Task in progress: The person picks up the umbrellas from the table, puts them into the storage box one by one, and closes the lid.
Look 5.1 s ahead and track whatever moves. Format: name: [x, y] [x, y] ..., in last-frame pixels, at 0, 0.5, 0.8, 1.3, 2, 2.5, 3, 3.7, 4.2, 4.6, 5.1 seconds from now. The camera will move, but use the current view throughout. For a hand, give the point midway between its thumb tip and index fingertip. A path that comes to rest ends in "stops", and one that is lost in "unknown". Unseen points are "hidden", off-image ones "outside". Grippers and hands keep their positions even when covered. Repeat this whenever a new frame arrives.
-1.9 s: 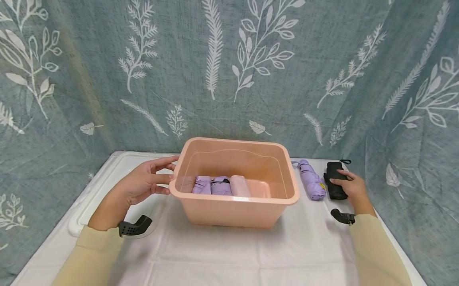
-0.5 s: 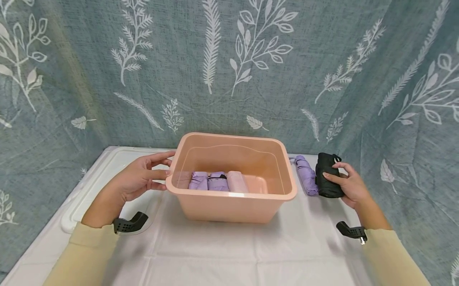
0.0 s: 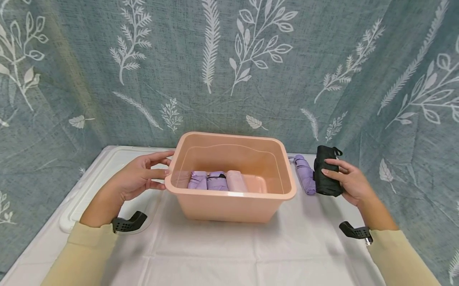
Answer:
black folded umbrella: [327, 171] [324, 166] [320, 162] [309, 158] [290, 153] [273, 154] [260, 153] [251, 158] [244, 165] [241, 170] [243, 174]
right hand: [311, 164] [308, 160] [305, 158] [296, 153] [276, 149] [259, 149] [246, 147] [235, 153] [227, 160] [225, 165] [228, 171]

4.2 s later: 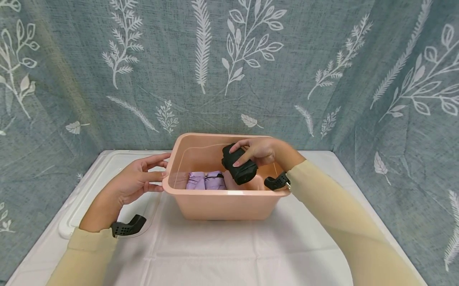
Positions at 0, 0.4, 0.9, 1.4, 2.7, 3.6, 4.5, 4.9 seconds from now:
black folded umbrella: [240, 164] [237, 169] [239, 173] [240, 175] [246, 178] stops
right hand: [223, 159] [221, 164] [224, 170] [227, 174] [232, 173] [235, 170] [249, 151] [266, 142]

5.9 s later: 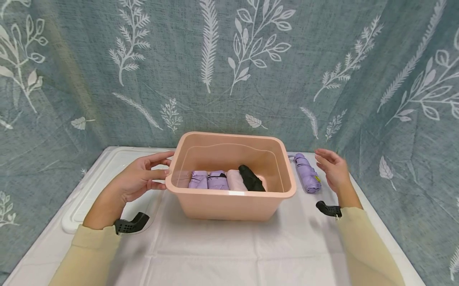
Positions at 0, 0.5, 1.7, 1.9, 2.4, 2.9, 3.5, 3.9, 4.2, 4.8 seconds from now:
right hand: [304, 152] [300, 158] [289, 167] [289, 167] [289, 167] [288, 167] [288, 171] [290, 173] [293, 172] [293, 168]

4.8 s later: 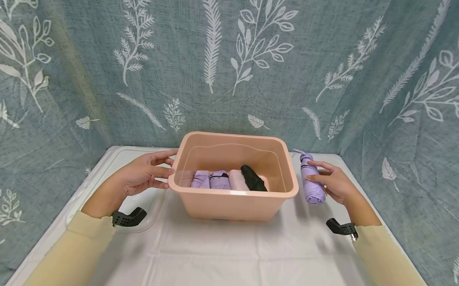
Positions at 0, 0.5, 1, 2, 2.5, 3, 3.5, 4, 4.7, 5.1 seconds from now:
lavender folded umbrella with yellow tag: [312, 180] [313, 175] [307, 169] [293, 157] [279, 153] [273, 152] [268, 159] [260, 170] [263, 176] [264, 178]
right hand: [295, 168] [297, 162] [293, 156] [277, 145] [264, 144] [256, 148] [248, 154] [241, 165] [243, 173] [245, 178]

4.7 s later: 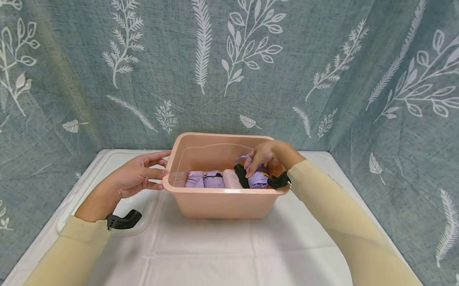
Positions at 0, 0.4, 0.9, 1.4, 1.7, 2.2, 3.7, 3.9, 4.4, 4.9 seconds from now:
left hand: [165, 162] [165, 162] [165, 163] [165, 163] [165, 163] [165, 163] [159, 164] [149, 166] [127, 171] [122, 173]
right hand: [237, 173] [238, 177] [239, 178] [240, 170] [242, 168] [247, 160] [264, 192] stops

